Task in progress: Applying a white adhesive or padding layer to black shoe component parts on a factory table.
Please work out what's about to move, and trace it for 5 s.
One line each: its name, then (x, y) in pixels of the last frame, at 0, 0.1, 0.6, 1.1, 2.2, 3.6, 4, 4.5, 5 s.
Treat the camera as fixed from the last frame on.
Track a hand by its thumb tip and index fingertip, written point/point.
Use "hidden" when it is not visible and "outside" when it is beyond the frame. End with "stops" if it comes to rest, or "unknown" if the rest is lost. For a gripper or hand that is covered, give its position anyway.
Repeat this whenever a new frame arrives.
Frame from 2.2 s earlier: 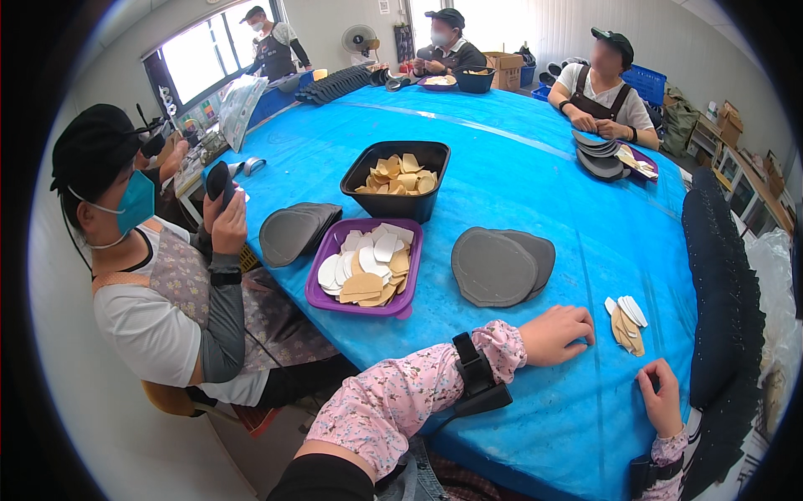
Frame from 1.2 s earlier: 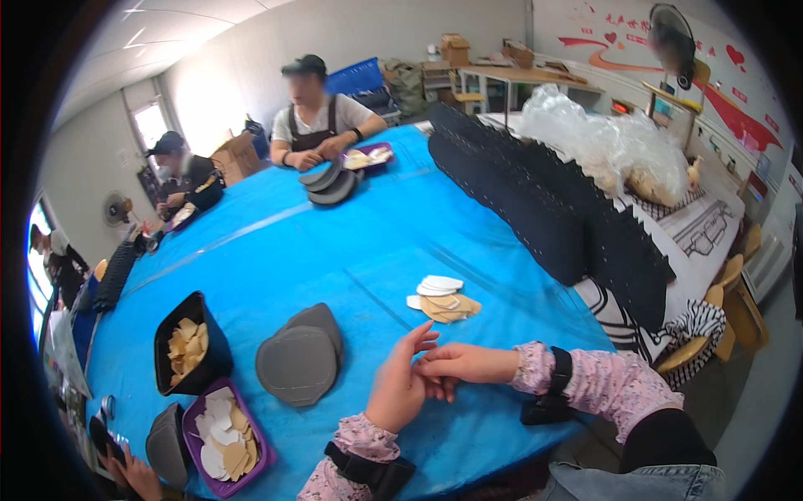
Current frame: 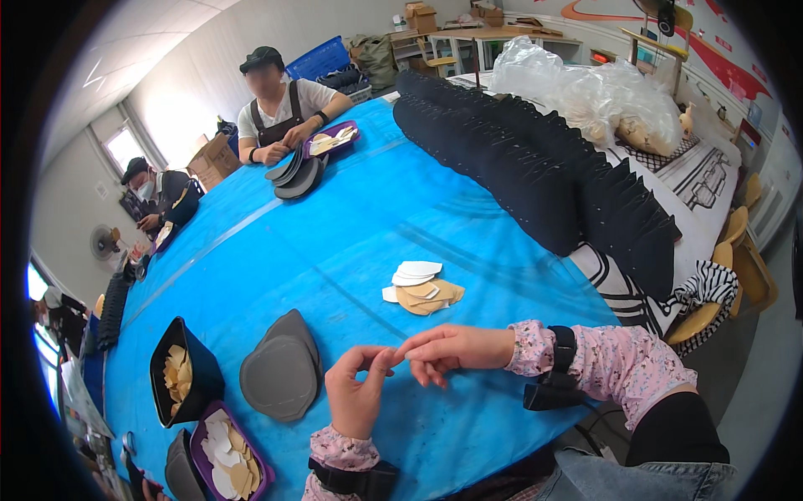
left hand: (392, 354)/(389, 346) (395, 350)/(392, 338) (395, 351)/(392, 342) (390, 348)/(393, 334) (396, 345)/(392, 345) (404, 344)/(415, 319) (415, 348)/(418, 323) (417, 349)/(421, 325) (419, 350)/(428, 333)
right hand: (409, 347)/(393, 360) (413, 332)/(392, 350) (415, 329)/(395, 348) (415, 342)/(395, 346) (430, 379)/(399, 355) (420, 345)/(423, 356) (421, 344)/(445, 362) (423, 333)/(437, 361) (423, 340)/(434, 362)

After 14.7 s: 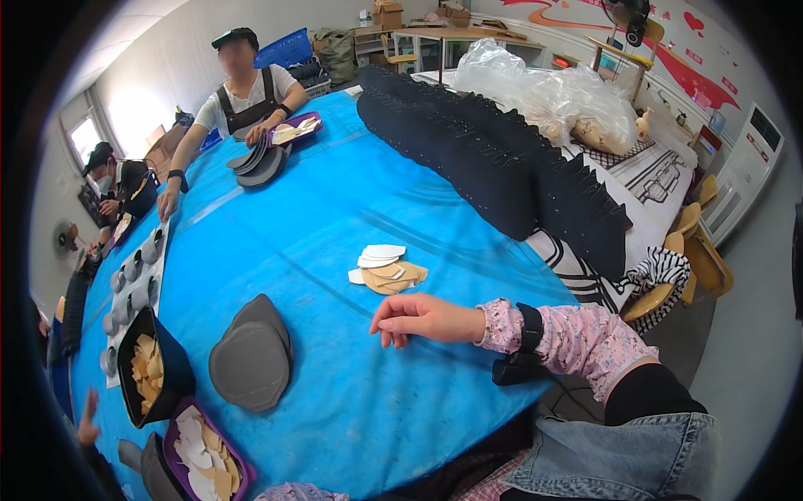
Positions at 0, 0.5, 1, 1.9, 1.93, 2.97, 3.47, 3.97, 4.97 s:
right hand: (381, 323)/(374, 331) (383, 331)/(373, 336) (387, 319)/(378, 328) (262, 269)/(262, 282) (260, 269)/(261, 280) (366, 298)/(357, 311) unknown

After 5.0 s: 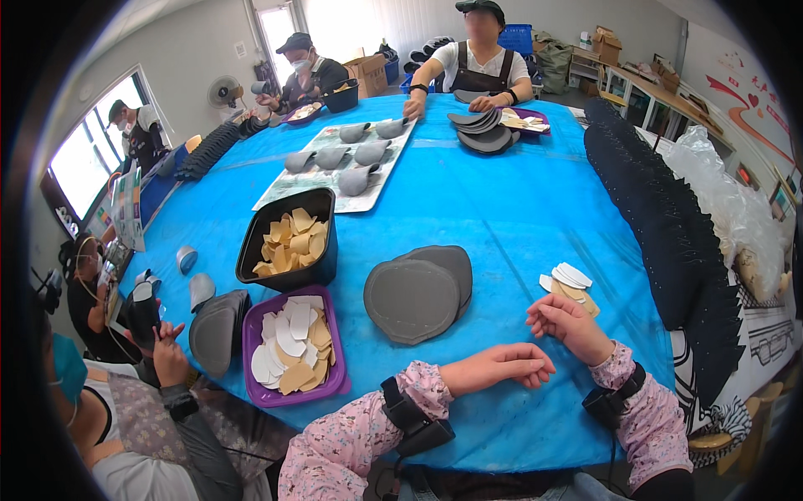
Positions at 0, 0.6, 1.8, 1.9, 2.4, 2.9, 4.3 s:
left hand: (538, 359)/(550, 367) (536, 374)/(549, 378) outside/(666, 464) outside/(671, 471) (630, 454)/(627, 461) (609, 489)/(616, 489) (554, 472)/(580, 461)
right hand: (544, 304)/(529, 308) (461, 115)/(455, 139) (723, 212)/(655, 242) (732, 214)/(666, 241) (756, 245)/(710, 255) (641, 444)/(631, 443) (633, 416)/(626, 408)

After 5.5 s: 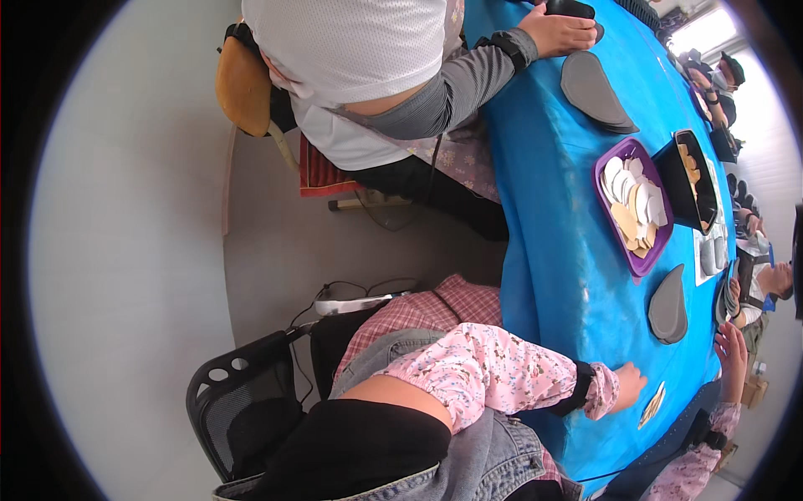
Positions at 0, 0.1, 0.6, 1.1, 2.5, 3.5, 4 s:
gray curved shoe toe piece: (720, 253) (720, 253) (720, 253) (720, 253) (720, 253) (711, 254) (700, 333)
left hand: (608, 400)/(616, 393) (614, 399)/(618, 396) (613, 415)/(606, 409) (616, 413)/(603, 414) (617, 411)/(604, 413) (613, 415)/(603, 416) (622, 407)/(610, 408)
right hand: (734, 332)/(728, 321) (737, 335)/(732, 324) (734, 318)/(727, 312) (714, 274)/(708, 272) (689, 295)/(699, 286) (709, 258)/(704, 261) (706, 336)/(697, 338)

